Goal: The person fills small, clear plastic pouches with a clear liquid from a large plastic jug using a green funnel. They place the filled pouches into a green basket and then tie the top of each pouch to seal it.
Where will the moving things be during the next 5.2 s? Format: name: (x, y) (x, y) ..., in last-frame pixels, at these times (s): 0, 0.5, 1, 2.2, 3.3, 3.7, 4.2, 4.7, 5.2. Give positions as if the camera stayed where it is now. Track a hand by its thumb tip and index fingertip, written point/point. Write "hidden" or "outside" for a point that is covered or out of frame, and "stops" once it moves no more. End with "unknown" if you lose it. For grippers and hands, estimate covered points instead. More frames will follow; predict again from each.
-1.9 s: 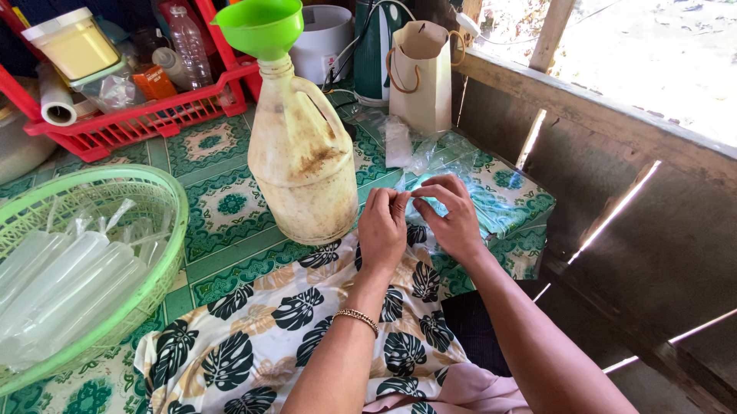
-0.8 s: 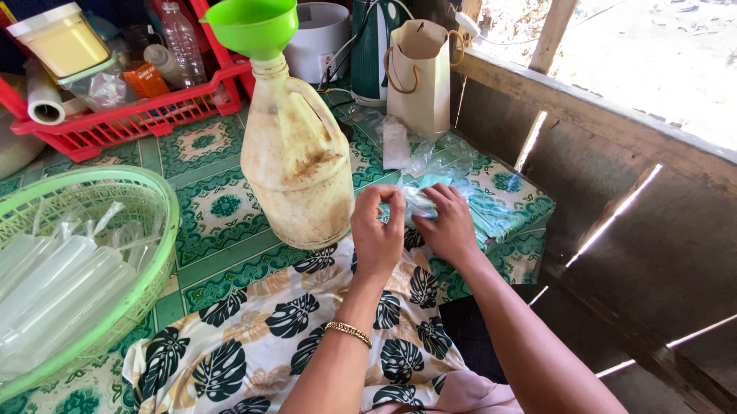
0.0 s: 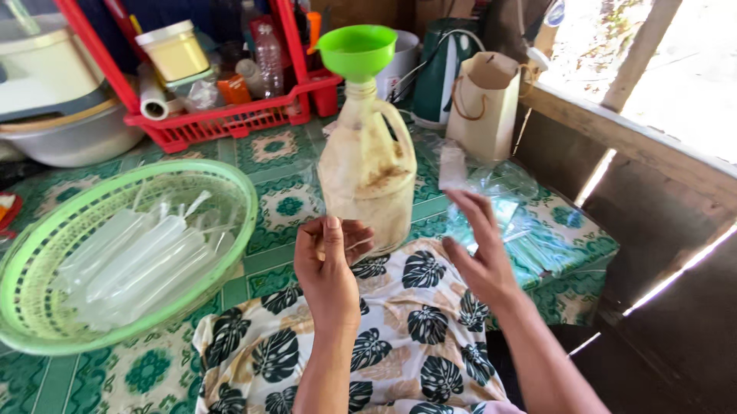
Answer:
green plastic funnel: (357, 52) (357, 52) (357, 52) (357, 52) (338, 119) (335, 133) (327, 140) (326, 142) (321, 144)
clear open plastic pouch: (366, 239) (318, 261) (301, 261) (326, 218) (290, 247) (290, 246) (285, 244) (282, 250) (272, 279)
left hand: (330, 220)/(338, 223) (249, 260)/(254, 255) (229, 274)/(220, 270) (320, 225)/(323, 218) (301, 207)/(300, 197) (302, 209)/(300, 198) (309, 210)/(309, 188) (303, 207)/(302, 191) (309, 201)/(308, 181)
right hand: (445, 244)/(447, 194) (340, 291)/(343, 282) (360, 270)/(363, 236) (331, 218)/(337, 196) (345, 164)/(346, 132) (341, 179)/(345, 147) (333, 183)/(342, 153) (331, 183)/(339, 152) (315, 188)/(322, 159)

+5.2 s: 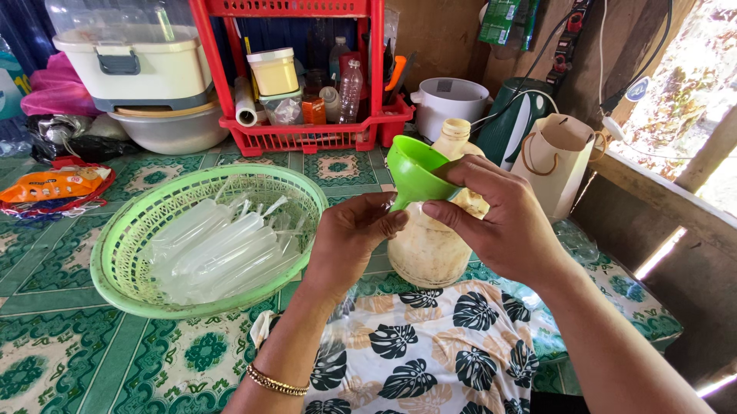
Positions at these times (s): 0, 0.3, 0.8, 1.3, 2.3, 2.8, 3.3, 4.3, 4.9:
green plastic funnel: (418, 171) (374, 155) (370, 163) (405, 175) (401, 173) (408, 170) (409, 163) (409, 162) (391, 157)
large stained plastic jug: (435, 224) (435, 224) (457, 204) (534, 173) (572, 119) (590, 112) (600, 113) (601, 121) (490, 194)
clear open plastic pouch: (351, 282) (371, 255) (354, 244) (371, 246) (371, 266) (376, 266) stops
left hand: (400, 219)/(398, 202) (373, 201)/(374, 191) (362, 205)/(359, 194) (384, 213)/(382, 200) (389, 210)/(390, 202) (394, 209)/(392, 199) (396, 203)/(396, 195) (397, 203)/(396, 197) (384, 199)/(384, 190)
right hand: (423, 210)/(432, 186) (472, 150)/(487, 134) (449, 145)/(459, 142) (462, 149)/(470, 137) (472, 144)/(466, 140) (481, 135)/(474, 130) (480, 127)/(484, 119) (483, 132)/(488, 127) (490, 124)/(505, 130)

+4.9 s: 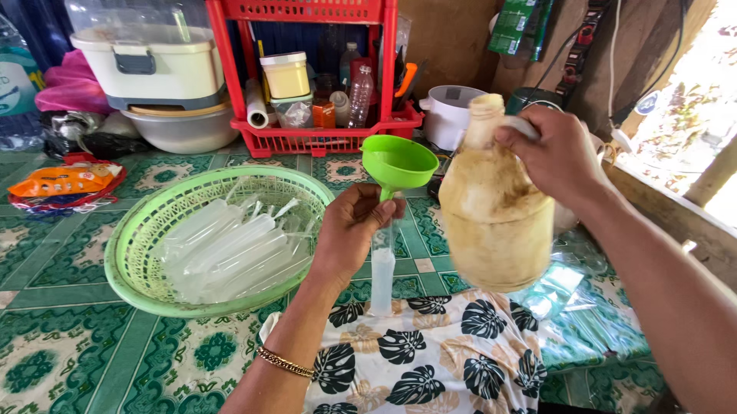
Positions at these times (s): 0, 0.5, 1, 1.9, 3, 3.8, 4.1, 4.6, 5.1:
green plastic funnel: (398, 162) (391, 161) (412, 144) (465, 106) stops
large stained plastic jug: (495, 201) (436, 216) (450, 216) stops
clear open plastic pouch: (382, 267) (379, 268) (379, 271) (388, 265) (445, 246) (446, 215) (443, 219) stops
knotted filled plastic pouch: (240, 239) (240, 239) (240, 239) (240, 239) (264, 188) (409, 227) stops
left hand: (390, 203)/(391, 194) (381, 201)/(383, 196) (393, 206)/(396, 202) (415, 202)/(413, 195) (255, 168)/(277, 170) (429, 234)/(429, 212) stops
right hand: (496, 133)/(510, 139) (454, 158)/(472, 159) (427, 178)/(432, 154) (417, 225)/(421, 208) (461, 179)/(463, 179) (466, 131)/(471, 137) (458, 138)/(463, 140) stops

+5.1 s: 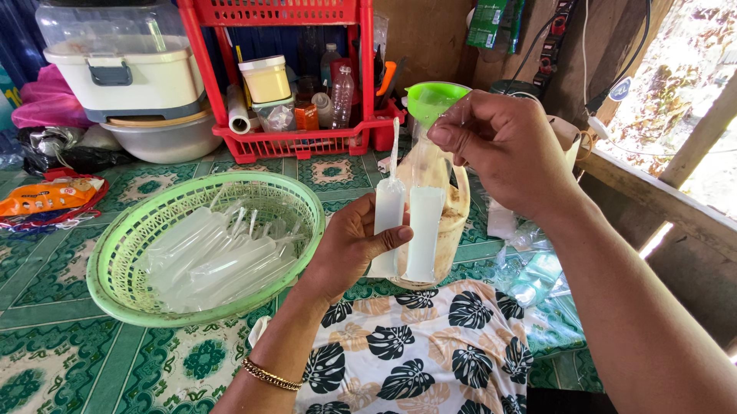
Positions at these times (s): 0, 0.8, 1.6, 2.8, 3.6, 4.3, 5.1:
green plastic funnel: (435, 102) (435, 102) (435, 102) (436, 86) (440, 159) (454, 166) (418, 182)
clear open plastic pouch: (425, 216) (424, 217) (406, 247) (397, 272) (396, 279) stops
knotted filled plastic pouch: (388, 227) (387, 226) (231, 227) (219, 245) stops
left hand: (411, 232)/(408, 210) (410, 230)/(408, 213) (242, 235)/(230, 214) (410, 225)/(403, 221) (416, 236)/(398, 228) (418, 239)/(401, 229) (414, 233)/(408, 219)
right hand: (434, 131)/(439, 135) (433, 135)/(438, 139) (412, 189)/(421, 188) (435, 120)/(443, 96) (453, 180)/(456, 167) (467, 183)/(468, 173) (426, 210)/(431, 185)

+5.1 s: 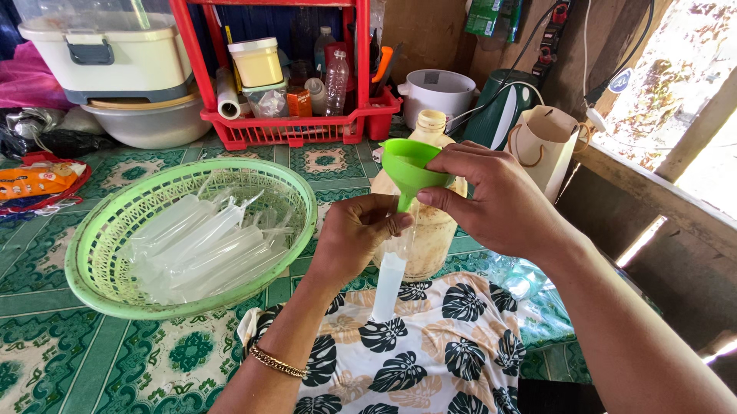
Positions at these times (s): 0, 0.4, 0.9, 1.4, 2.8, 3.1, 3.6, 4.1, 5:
green plastic funnel: (412, 168) (402, 159) (395, 156) (404, 159) (407, 161) (407, 161) (408, 162) (405, 159) (396, 155)
large stained plastic jug: (419, 213) (419, 213) (466, 181) (561, 153) (598, 110) (588, 121) (595, 121) (545, 157) (418, 202)
clear open plastic pouch: (391, 271) (386, 269) (383, 264) (383, 263) (383, 264) (383, 264) (383, 264) (381, 264) (375, 267)
left hand: (407, 221)/(401, 206) (400, 206)/(395, 197) (392, 204)/(387, 198) (399, 205)/(391, 201) (395, 204)/(398, 193) (395, 204)/(399, 193) (394, 204)/(398, 193) (392, 203)/(397, 190) (386, 196)/(392, 196)
right hand: (420, 197)/(426, 171) (454, 133)/(457, 119) (472, 114)/(490, 121) (480, 137)/(497, 118) (513, 120)/(496, 115) (506, 120)/(500, 110) (509, 125)/(500, 118) (490, 117)/(504, 100) (436, 146)/(454, 108)

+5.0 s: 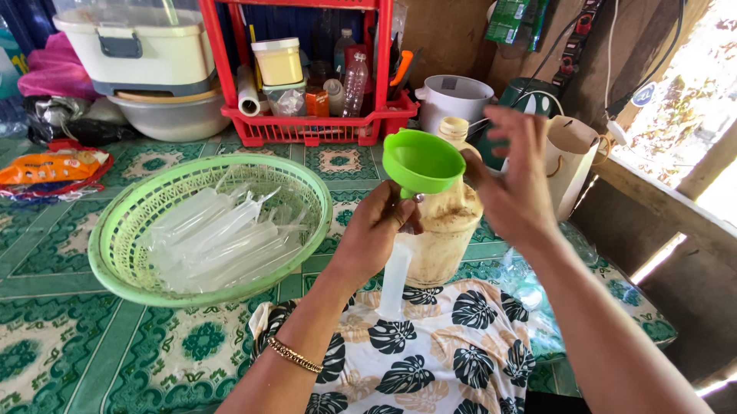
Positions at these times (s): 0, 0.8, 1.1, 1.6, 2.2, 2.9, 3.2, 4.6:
green plastic funnel: (423, 162) (470, 95) (470, 101) stops
clear open plastic pouch: (396, 270) (403, 271) (397, 268) (405, 257) (439, 247) (444, 236) (441, 235) (436, 238)
knotted filled plastic pouch: (223, 228) (223, 228) (223, 228) (223, 228) (261, 179) (408, 249) (407, 247) (400, 249)
left hand: (410, 201)/(416, 202) (420, 211)/(422, 207) (416, 210)/(411, 203) (285, 194)/(269, 176) (247, 169)/(279, 164) (412, 257)/(432, 236) (407, 257)/(431, 238) (400, 256)/(428, 239)
right hand: (464, 155)/(484, 119) (473, 116)/(482, 88) (456, 170)/(466, 145) (426, 204)/(431, 204) (455, 182)/(459, 185) (459, 158)/(464, 163) (457, 157)/(460, 161) (453, 163)/(458, 167)

